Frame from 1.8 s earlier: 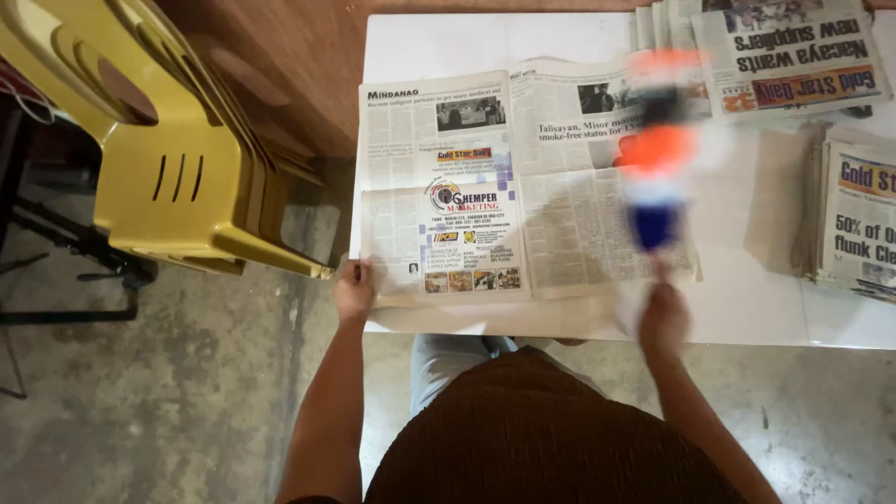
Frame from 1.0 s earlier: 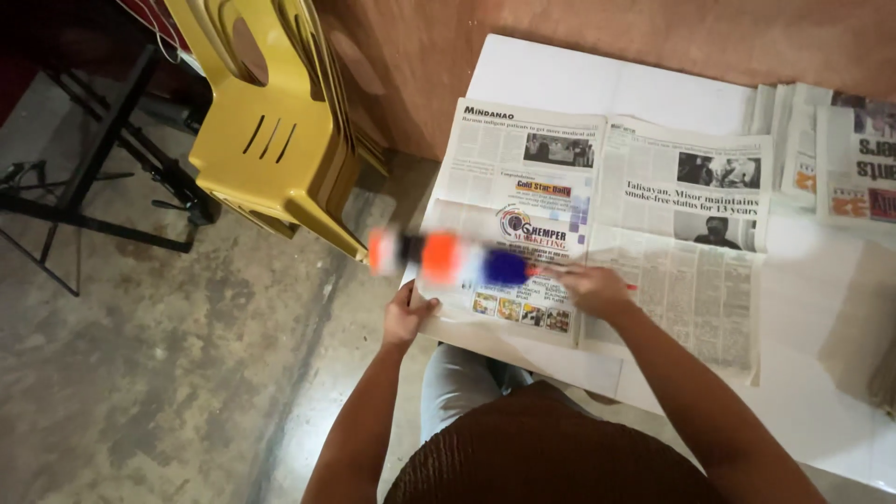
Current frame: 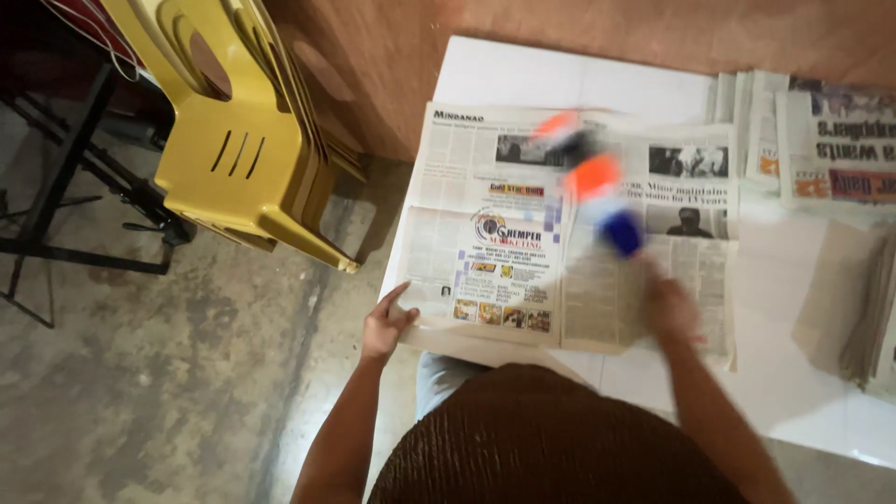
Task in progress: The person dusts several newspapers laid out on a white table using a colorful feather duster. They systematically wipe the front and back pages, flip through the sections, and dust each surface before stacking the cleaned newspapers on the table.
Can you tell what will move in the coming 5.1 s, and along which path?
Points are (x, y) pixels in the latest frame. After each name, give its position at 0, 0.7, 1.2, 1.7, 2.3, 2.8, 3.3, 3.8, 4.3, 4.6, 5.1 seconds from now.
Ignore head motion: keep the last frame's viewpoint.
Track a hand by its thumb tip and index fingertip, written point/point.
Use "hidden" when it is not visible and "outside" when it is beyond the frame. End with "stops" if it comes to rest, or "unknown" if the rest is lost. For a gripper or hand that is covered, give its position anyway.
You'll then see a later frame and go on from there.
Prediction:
colorful feather duster: (599, 193) (739, 238) (652, 128) (498, 142) (468, 264) (655, 163) (651, 160) (619, 202) (518, 227) (692, 185) (662, 220)
newspaper with green anniversary back page: (566, 230) (558, 222) (522, 218) (530, 229) (535, 208) (526, 207) (525, 209) (535, 209) (558, 225) (559, 231) (550, 229)
left hand: (416, 315)/(405, 286) (414, 306)/(403, 281) (411, 302)/(419, 277) (408, 280)/(409, 266) (484, 322)/(468, 287) (488, 326)/(484, 281) (488, 323)/(485, 279) (440, 272)/(419, 230) (472, 302)/(463, 268) (465, 301)/(464, 269) (454, 304)/(461, 273)
right hand: (655, 283)/(657, 287) (680, 323)/(720, 328) (600, 274)/(602, 268) (546, 273)/(548, 251) (553, 327)/(556, 331) (673, 262)/(671, 263) (659, 256)/(659, 232) (666, 302)/(658, 270) (591, 312)/(587, 287) (696, 279)/(699, 255) (693, 322)/(691, 297)

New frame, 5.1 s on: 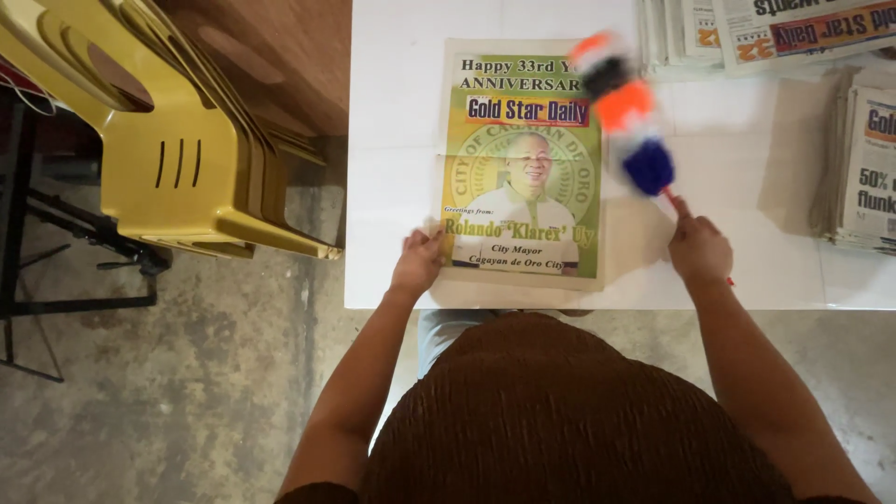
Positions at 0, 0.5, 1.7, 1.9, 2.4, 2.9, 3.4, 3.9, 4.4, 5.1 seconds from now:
colorful feather duster: (633, 129) (605, 177) (663, 115) (624, 136) (633, 96) (633, 55) (628, 35) (624, 36) (617, 32) outside
newspaper with green anniversary back page: (522, 165) (530, 156) (534, 157) (530, 157) (530, 155) (531, 157) (531, 157) (525, 158) (523, 157) (519, 115)
left hand: (443, 263)/(443, 231) (447, 256)/(434, 231) (441, 264)/(444, 236) (439, 267)/(441, 238) (445, 267)/(450, 244) (443, 271)/(447, 252) (439, 266)/(446, 252) (439, 261)/(444, 251) (440, 259)/(445, 248) (435, 204)/(406, 177)
right hand: (683, 225)/(676, 201) (664, 270)/(664, 260) (630, 225)/(639, 218) (608, 237)/(623, 227) (603, 201)/(614, 197) (602, 154)/(617, 147) (591, 150)/(619, 129) (586, 150)/(613, 130) (593, 149)/(603, 140) (607, 105)/(625, 92)

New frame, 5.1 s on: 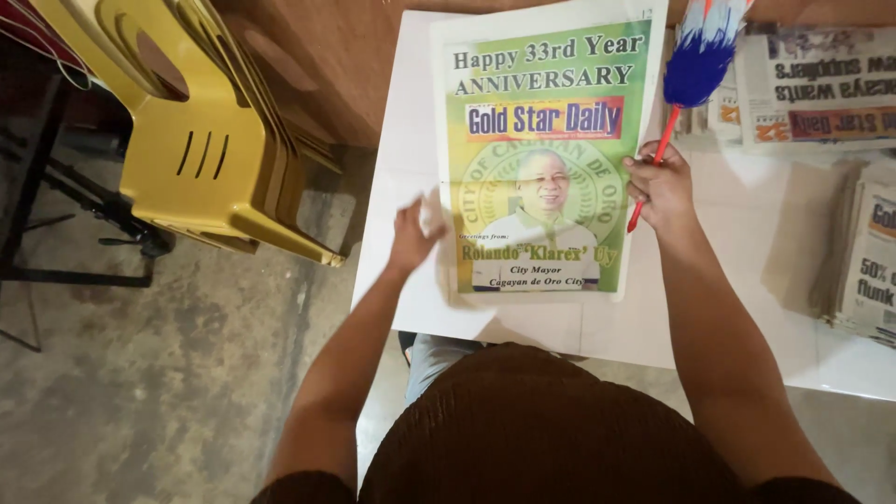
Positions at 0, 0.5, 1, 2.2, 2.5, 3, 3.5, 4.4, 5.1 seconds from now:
colorful feather duster: (707, 35) (757, 34) outside outside outside outside outside outside outside
newspaper with green anniversary back page: (540, 157) (548, 130) (540, 88) (671, 181) (819, 108) (846, 86) (807, 58) (801, 52) (808, 70)
newspaper with '50% of Oro vehicles' headline: (871, 252) (871, 252) (871, 252) (871, 252) (871, 252) (871, 252) (871, 252) outside (860, 114)
left hand: (447, 229)/(422, 199) (452, 149)/(446, 134) (439, 110)/(436, 101) (542, 140)/(589, 121) (713, 52)/(748, 23) (760, 59)/(738, 18) (758, 141)/(800, 127) (761, 142)/(776, 110) (783, 153)/(789, 116)
right hand: (625, 160)/(645, 151) (659, 151)/(683, 138) (664, 136)/(686, 124) (822, 131)/(829, 127) outside outside (831, 268)/(872, 240) (836, 260)/(853, 264) (811, 202)/(869, 193)

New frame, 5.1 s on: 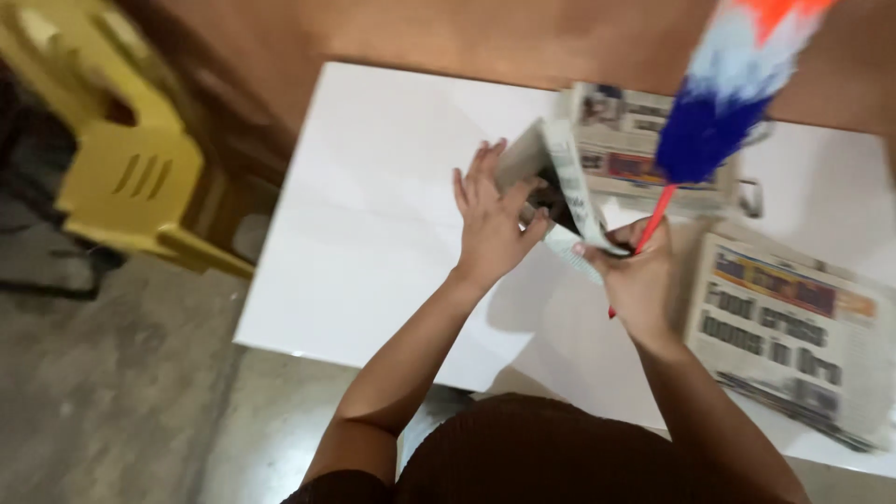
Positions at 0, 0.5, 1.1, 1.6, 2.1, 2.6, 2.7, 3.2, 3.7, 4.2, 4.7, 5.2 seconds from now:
colorful feather duster: (739, 70) (616, 177) (551, 161) (411, 196) (294, 278) (333, 241) (327, 286) (446, 177) (480, 162) (291, 211) (316, 199) (448, 127)
newspaper with '50% of Oro vehicles' headline: (560, 189) (429, 185) (336, 233) (336, 232) (339, 230) (338, 233) (341, 227) (354, 226) (364, 231) (355, 250) (358, 256) (365, 257)
left hand: (547, 213)/(540, 184) (347, 260)/(318, 239) (306, 303)/(294, 295) (306, 318)/(295, 302) (304, 315)/(290, 301) (305, 311)/(291, 299) (307, 310)/(290, 297) (243, 264)/(246, 271) (272, 305)/(257, 287) (308, 310)/(307, 306) (331, 302)/(338, 316) (330, 302)/(334, 306)
right hand: (586, 251)/(626, 241) (515, 179)/(542, 175) (493, 253)/(501, 263) (479, 259)/(480, 250) (389, 290)/(391, 293) (429, 305)/(425, 293) (395, 306)/(421, 321) (473, 278)/(471, 275) (493, 247)/(499, 224) (305, 330)/(318, 299) (334, 317)/(342, 295) (435, 251)/(432, 247)

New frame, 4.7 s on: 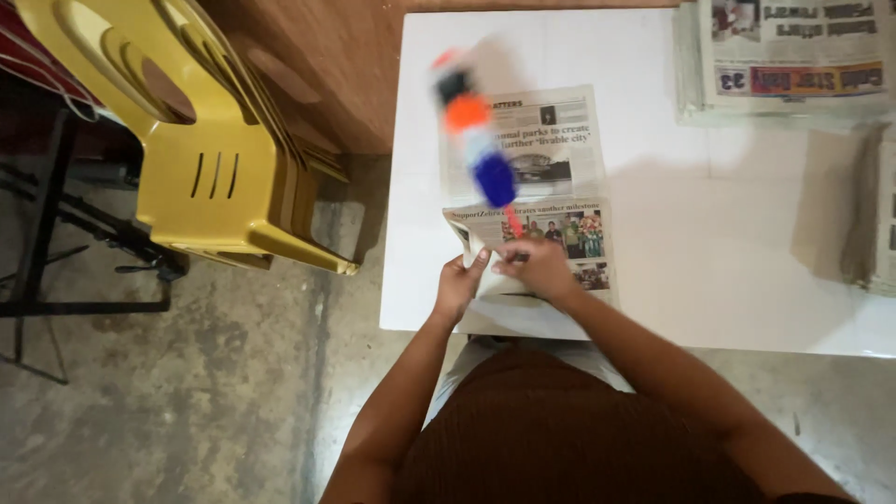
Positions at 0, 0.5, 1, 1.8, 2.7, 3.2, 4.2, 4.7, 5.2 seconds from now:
colorful feather duster: (477, 143) (649, 54) outside (468, 223) (400, 217) (538, 142) (567, 158) (468, 255) (697, 188)
newspaper with '50% of Oro vehicles' headline: (529, 203) (533, 203) (584, 178) (571, 190) (564, 189) (575, 199) (563, 181) (568, 155) (556, 149)
left hand: (484, 253)/(486, 269) (480, 254)/(478, 259) (438, 291)/(438, 265) (437, 295)/(433, 277) (441, 302)/(445, 291) (436, 301)/(437, 285) (452, 304)/(443, 261) (458, 274)/(453, 259) (421, 251)/(434, 253)
right hand: (495, 268)/(501, 245) (608, 198)/(607, 192) (803, 198)/(794, 194) (568, 294)/(559, 281) (491, 276)/(472, 256) (574, 254)/(572, 251) (648, 234)/(637, 220) (568, 309)/(570, 308) (690, 299)/(680, 294)

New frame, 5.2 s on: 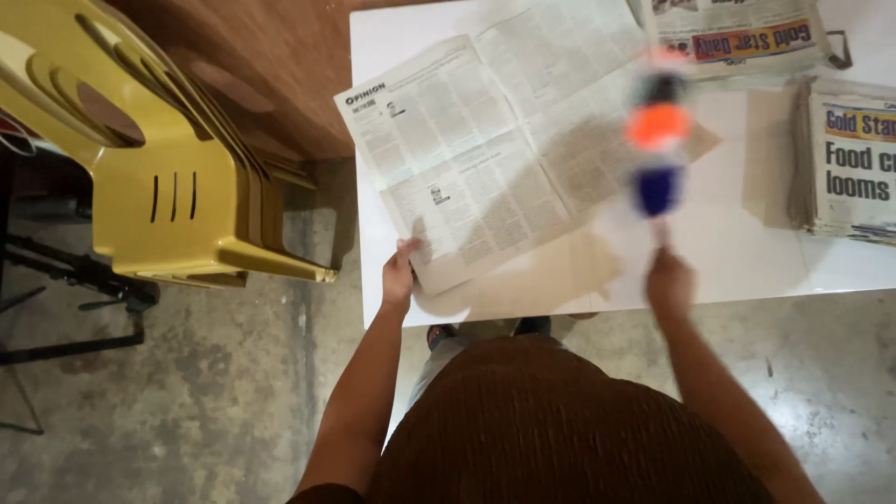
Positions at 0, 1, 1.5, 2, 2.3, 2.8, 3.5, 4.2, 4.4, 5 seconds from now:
colorful feather duster: (657, 151) (409, 244) (471, 124) (632, 107) (487, 203) (673, 137) outside (531, 124) (473, 108) (816, 90)
newspaper with '50% of Oro vehicles' headline: (521, 129) (521, 178) (520, 179) (520, 182) (514, 178) (507, 169) (523, 136) (566, 133) (555, 126) (535, 133)
left hand: (402, 242)/(416, 243) (396, 297)/(401, 276) (403, 296)/(404, 278) (402, 291)/(399, 276) (398, 289)/(392, 274) (392, 286)/(386, 270) (421, 264)/(396, 242) (462, 223)/(456, 230) (470, 213)/(477, 219) (429, 262)/(428, 241)
right hand: (663, 257)/(653, 254) (520, 258)/(499, 243) (544, 198)/(535, 188) (650, 209)/(642, 181) (570, 265)/(554, 246) (669, 233)/(702, 212) (701, 129)/(720, 128) (537, 255)/(561, 218) (509, 231)/(534, 214) (686, 167)/(704, 163)

